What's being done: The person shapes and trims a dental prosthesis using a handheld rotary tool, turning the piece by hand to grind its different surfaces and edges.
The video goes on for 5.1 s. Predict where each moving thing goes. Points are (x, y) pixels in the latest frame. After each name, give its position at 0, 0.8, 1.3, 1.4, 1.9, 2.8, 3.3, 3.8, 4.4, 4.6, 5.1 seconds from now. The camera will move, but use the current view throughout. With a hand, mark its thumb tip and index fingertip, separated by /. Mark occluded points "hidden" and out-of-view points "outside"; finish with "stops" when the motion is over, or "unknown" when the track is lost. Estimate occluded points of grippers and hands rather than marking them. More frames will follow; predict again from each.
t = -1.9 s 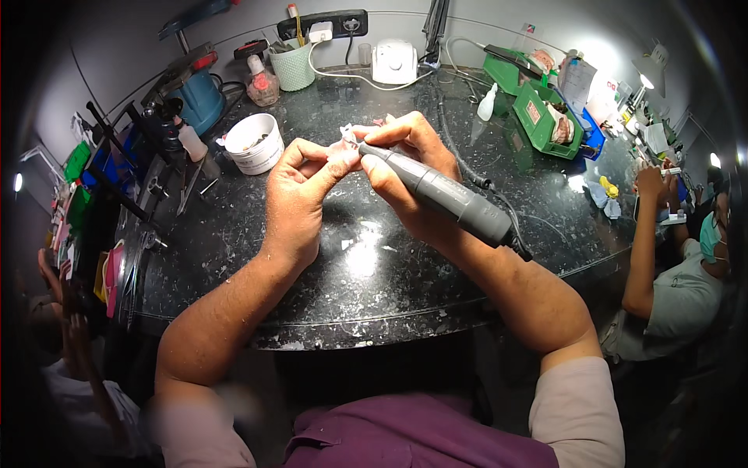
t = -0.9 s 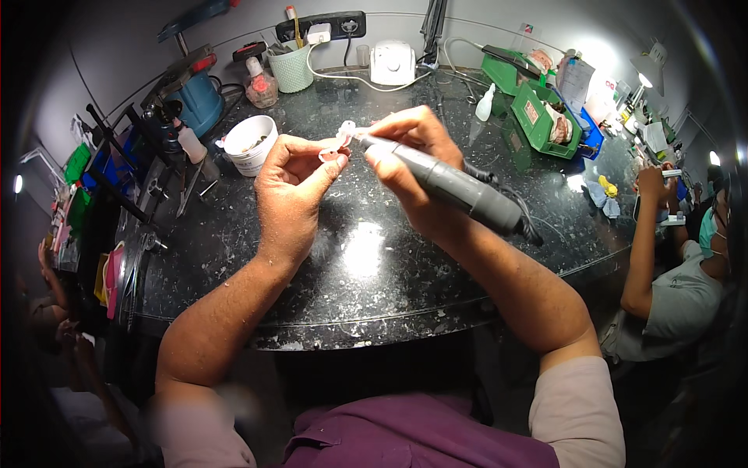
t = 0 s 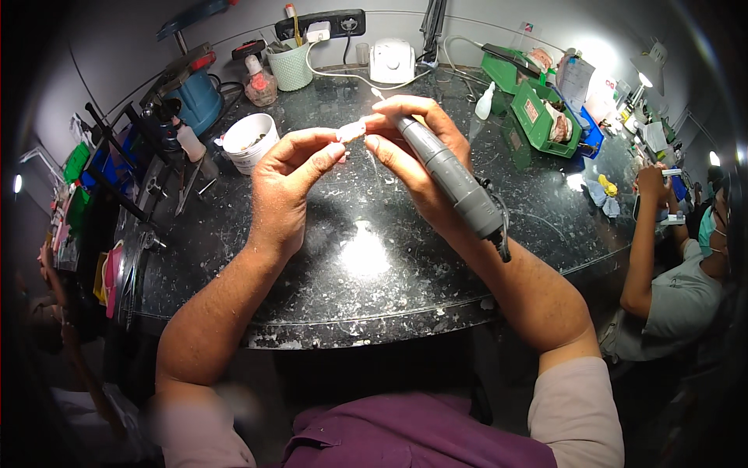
pink partial denture: (352, 133) (346, 147) (333, 150) (332, 150) (332, 153) (335, 151) (329, 148) (330, 145) (354, 138) (348, 139) (340, 140)
gray handheld rotary tool: (448, 173) (444, 190) (434, 211) (431, 213) (430, 213) (431, 212) (442, 207) (444, 198) (450, 161) (444, 166) (438, 169)
left hand: (335, 149)/(336, 132) (350, 162)/(344, 137) (341, 158)/(326, 136) (340, 158)/(326, 137) (340, 160)/(324, 142) (339, 159)/(335, 137) (336, 149)/(326, 143) (334, 150)/(322, 138) (355, 167)/(340, 146) (353, 159)/(334, 123) (337, 148)/(327, 128)
right hand: (376, 138)/(380, 107) (365, 148)/(368, 117) (359, 182)/(355, 150) (356, 183)/(352, 152) (352, 188)/(353, 154) (355, 184)/(357, 149) (367, 177)/(368, 147) (363, 172)/(373, 140) (374, 138)/(380, 106) (367, 146)/(372, 112) (360, 154)/(366, 121)

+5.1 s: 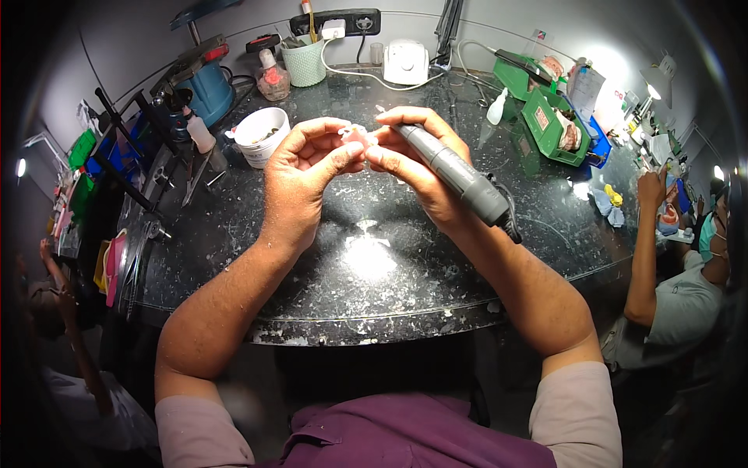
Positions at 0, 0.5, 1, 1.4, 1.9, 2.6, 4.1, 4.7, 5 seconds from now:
gray handheld rotary tool: (453, 171) (455, 205) (447, 206) (451, 204) (452, 203) (450, 203) (447, 207) (465, 186) (454, 181)
right hand: (378, 152)/(384, 120) (378, 168)/(385, 139) (376, 173)/(381, 142) (381, 166)/(386, 138) (380, 168)/(383, 140) (376, 170)/(380, 139) (379, 175)/(376, 144) (395, 133)/(407, 110) (382, 146)/(394, 119)

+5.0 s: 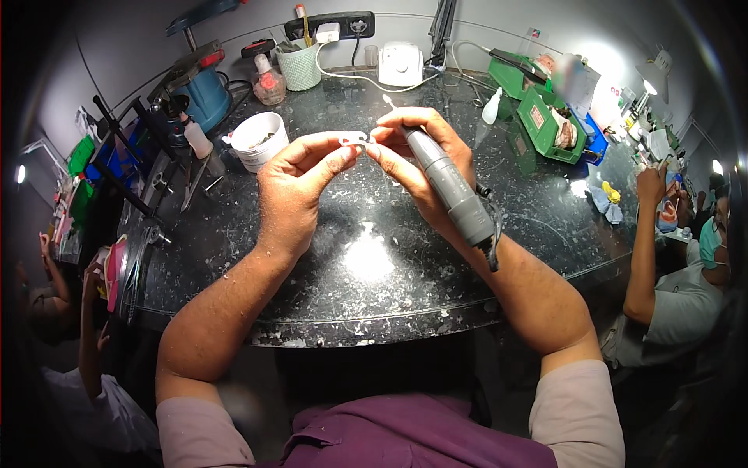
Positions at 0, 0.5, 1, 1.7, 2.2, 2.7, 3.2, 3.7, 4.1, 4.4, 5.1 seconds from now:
gray handheld rotary tool: (446, 181) (454, 190) (439, 204) (439, 207) (440, 204) (449, 180) (421, 196) (447, 180) (455, 178) (446, 183) (456, 198)
left hand: (347, 151)/(346, 132) (346, 152)/(346, 140) (349, 157)/(348, 141) (342, 152)/(343, 140) (345, 153)/(345, 141) (343, 155)/(348, 141) (345, 152)/(349, 147) (351, 157)/(358, 130) (353, 155)/(351, 144) (364, 170)/(363, 153) (337, 139)/(340, 126)
right hand: (374, 149)/(385, 122) (379, 150)/(381, 117) (364, 171)/(376, 139) (365, 175)/(374, 141) (366, 174)/(374, 141) (379, 140)/(396, 104) (371, 163)/(368, 130) (372, 158)/(377, 116) (387, 141)/(399, 104) (373, 149)/(383, 112) (378, 168)/(386, 134)

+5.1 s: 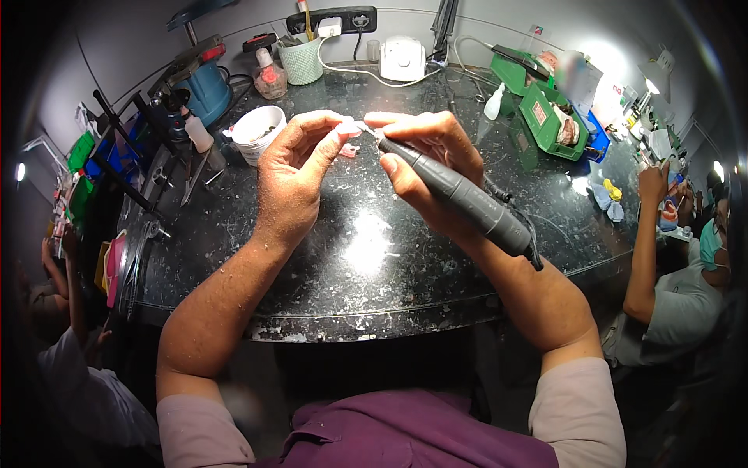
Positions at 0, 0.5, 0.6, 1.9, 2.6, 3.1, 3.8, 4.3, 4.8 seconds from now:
pink partial denture: (348, 133) (349, 135) (349, 134) (349, 135) (346, 137) (336, 151) (352, 144) (350, 141) (356, 139)
gray handheld rotary tool: (459, 192) (457, 199) (456, 199) (460, 199) (456, 201) (448, 204) (449, 208) (442, 214) (443, 211)
left hand: (340, 132)/(343, 119) (341, 134)/(345, 119) (342, 135)/(343, 120) (352, 143)/(341, 132) (349, 143)/(342, 128) (353, 152)/(342, 129) (338, 140)/(362, 135) (340, 141)/(361, 133) (353, 143)/(367, 136)
right hand: (382, 161)/(389, 127) (379, 167)/(386, 139) (380, 165)/(387, 137) (384, 167)/(391, 139) (380, 163)/(390, 133) (371, 173)/(381, 140) (376, 171)/(386, 140) (372, 177)/(379, 143) (375, 170)/(379, 138)

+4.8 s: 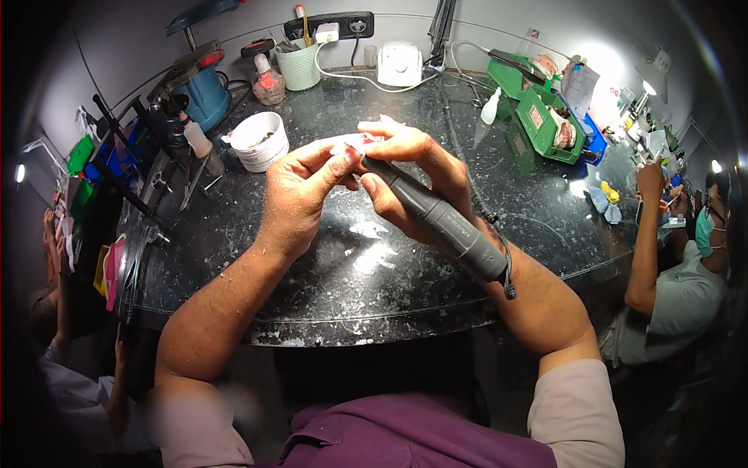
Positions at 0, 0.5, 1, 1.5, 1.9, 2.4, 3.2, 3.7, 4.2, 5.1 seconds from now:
pink partial denture: (352, 145) (351, 142) (351, 141) (342, 149) (339, 154) (337, 156) (339, 153) (343, 152) (348, 146) (350, 135)
gray handheld rotary tool: (438, 216) (440, 215) (445, 215) (435, 224) (433, 223) (434, 223) (432, 221) (431, 223) (446, 207) (459, 199)
left hand: (349, 149)/(363, 142) (347, 147)/(361, 137) (349, 155)/(357, 129) (349, 156)/(353, 121) (349, 158)/(351, 125) (349, 160)/(348, 131) (348, 162)/(347, 132) (349, 162)/(349, 129) (349, 150)/(355, 116) (343, 147)/(346, 118)
right hand: (371, 176)/(375, 144) (375, 177)/(376, 147) (374, 176)/(381, 148) (365, 188)/(366, 158) (361, 187)/(365, 160) (362, 188)/(364, 156) (359, 190)/(362, 159) (359, 192)/(363, 162) (369, 165)/(381, 130) (377, 162)/(386, 137)

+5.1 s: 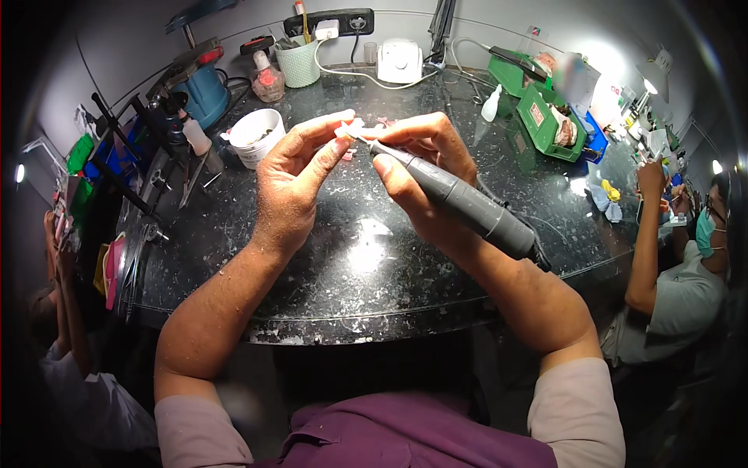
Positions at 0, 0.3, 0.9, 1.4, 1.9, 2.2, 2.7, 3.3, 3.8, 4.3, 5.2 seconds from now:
gray handheld rotary tool: (459, 197) (457, 195) (456, 194) (450, 203) (443, 208) (450, 197) (442, 184) (449, 177) (434, 201) (434, 203) (436, 197)
left hand: (342, 143)/(346, 115) (346, 147)/(345, 119) (346, 148)/(345, 121) (348, 152)/(345, 132) (348, 155)/(341, 139) (343, 147)/(341, 134) (326, 133)/(345, 125) (331, 137)/(341, 117) (334, 142)/(333, 127) (338, 147)/(332, 135) (351, 155)/(330, 125)
right hand: (377, 159)/(386, 134) (373, 160)/(383, 136) (375, 159)/(387, 133) (369, 168)/(376, 141) (364, 174)/(373, 143) (366, 163)/(388, 126) (375, 147)/(382, 111) (375, 143)/(385, 105) (375, 163)/(381, 131) (370, 168)/(373, 140) (368, 150)/(380, 114)

